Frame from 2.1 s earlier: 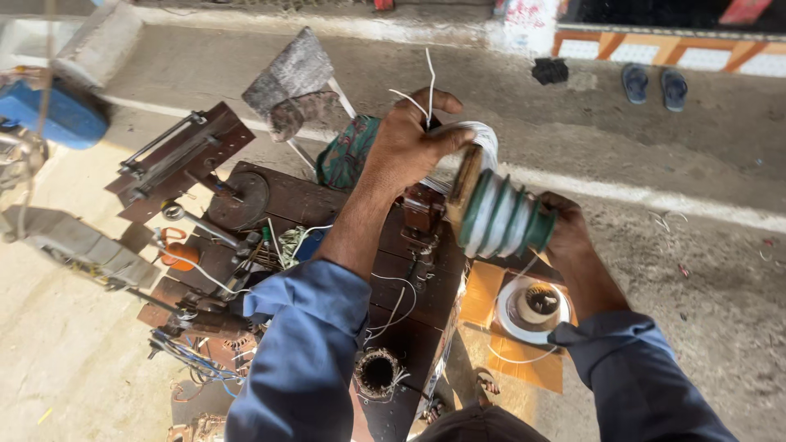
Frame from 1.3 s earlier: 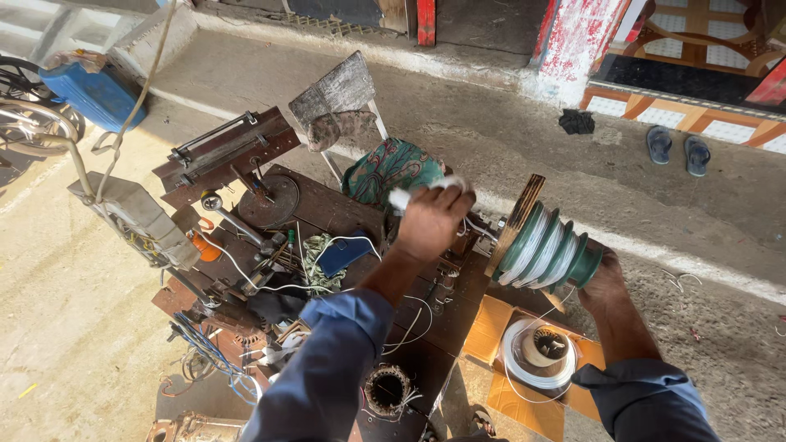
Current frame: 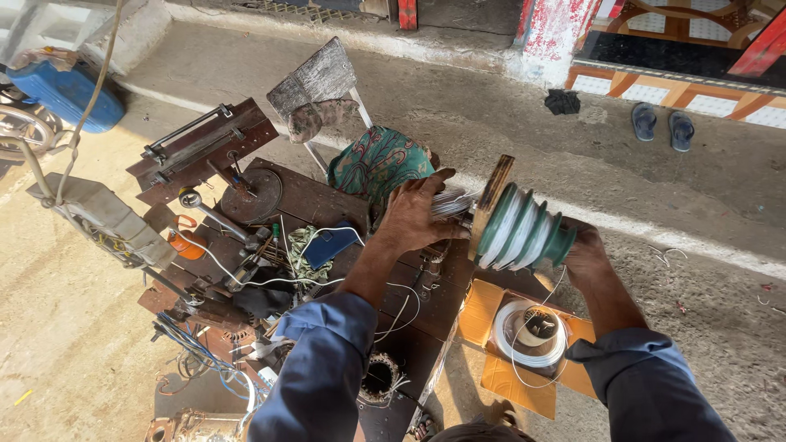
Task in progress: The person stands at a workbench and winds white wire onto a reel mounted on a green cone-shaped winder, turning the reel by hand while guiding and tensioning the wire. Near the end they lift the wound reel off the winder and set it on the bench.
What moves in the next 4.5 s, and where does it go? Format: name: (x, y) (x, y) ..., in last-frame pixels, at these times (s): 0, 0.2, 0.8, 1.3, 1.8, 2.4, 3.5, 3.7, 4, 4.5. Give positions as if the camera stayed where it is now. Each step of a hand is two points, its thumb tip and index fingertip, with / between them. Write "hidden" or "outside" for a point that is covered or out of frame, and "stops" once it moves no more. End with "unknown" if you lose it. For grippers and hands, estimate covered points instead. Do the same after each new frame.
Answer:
green stepped cone reel with white wire: (521, 228) (502, 226) (441, 235) (420, 251) (419, 265) (415, 289) (490, 331) (493, 326) (486, 317) (471, 304)
metal pliers: hidden hidden hidden hidden (386, 207) (386, 207) (386, 207) (386, 207) (395, 216) (481, 196)
small wooden wedge: (544, 281) (544, 281) hidden hidden (584, 257) (592, 222) hidden hidden hidden hidden
left hand: (467, 242)/(451, 170) (454, 247)/(431, 175) (519, 287)/(497, 273) (482, 232)/(475, 233) (449, 252)/(442, 262) (443, 274)/(439, 283) (509, 312)/(502, 320) (509, 303)/(503, 314) (505, 291)/(502, 311) (492, 282)/(490, 299)
right hand: (547, 229)/(544, 225) (539, 230)/(532, 223) (487, 231)/(493, 238) (480, 257)/(485, 263) (596, 246)/(574, 245) (588, 220)/(588, 225) (377, 254)/(353, 256) (379, 258)/(358, 261) (387, 252)/(369, 254) (467, 223)/(463, 233)

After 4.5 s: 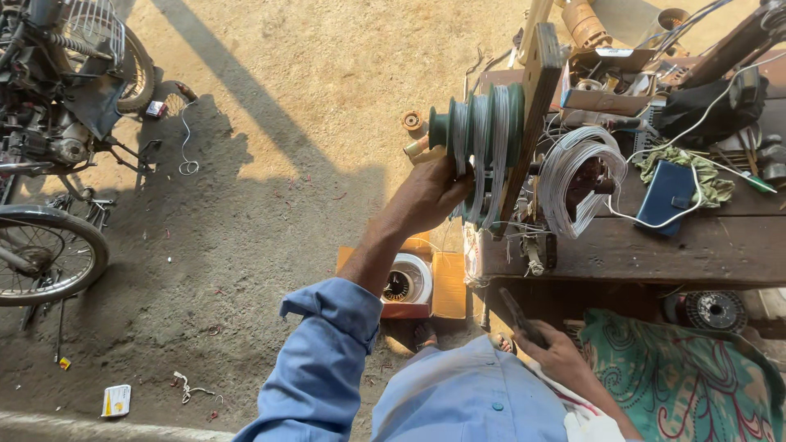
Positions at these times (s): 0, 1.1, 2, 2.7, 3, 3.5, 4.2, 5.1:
green stepped cone reel with white wire: (484, 141) (509, 136) (495, 138) (481, 141) (472, 142) (472, 144) (501, 141) (507, 142)
metal pliers: (523, 320) (461, 270) (457, 290) (461, 310) (555, 310) (590, 256) stops
left hand: (471, 178)/(466, 170) (493, 179)/(484, 175) (480, 176)/(476, 169) (469, 176)/(464, 175) (460, 179)/(456, 176) (459, 181)/(457, 172) (480, 183)/(480, 183) (485, 183)/(484, 183)
right hand: (517, 337)/(515, 329) (475, 296)/(490, 282) (465, 306)/(467, 308) (472, 323)/(484, 327) (548, 326)/(554, 331) (552, 275)/(561, 271) (449, 220)/(477, 208) (475, 226)/(487, 204)

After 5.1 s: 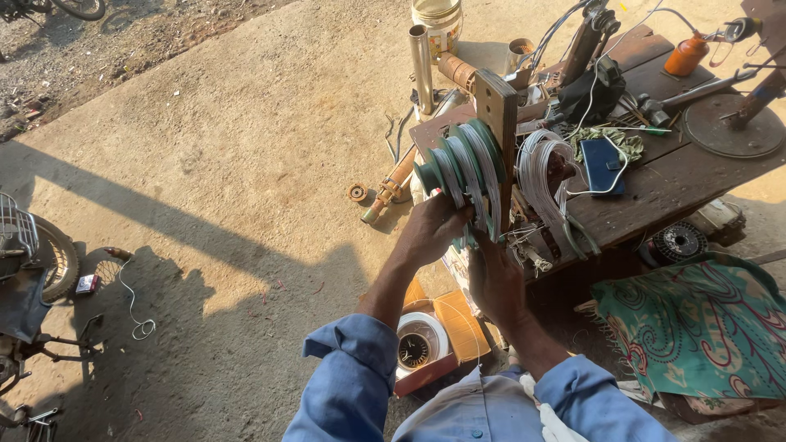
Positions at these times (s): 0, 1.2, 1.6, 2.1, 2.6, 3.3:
left hand: (466, 212)/(463, 213) (443, 226)/(454, 226) (457, 241)/(454, 242) (460, 250)/(450, 232) (465, 216)/(462, 217) (460, 222)/(453, 213)
right hand: (473, 251)/(475, 228) (471, 255)/(472, 236) (474, 251)/(472, 236) (477, 241)/(477, 231) (491, 256)/(490, 239) (475, 257)/(487, 247)

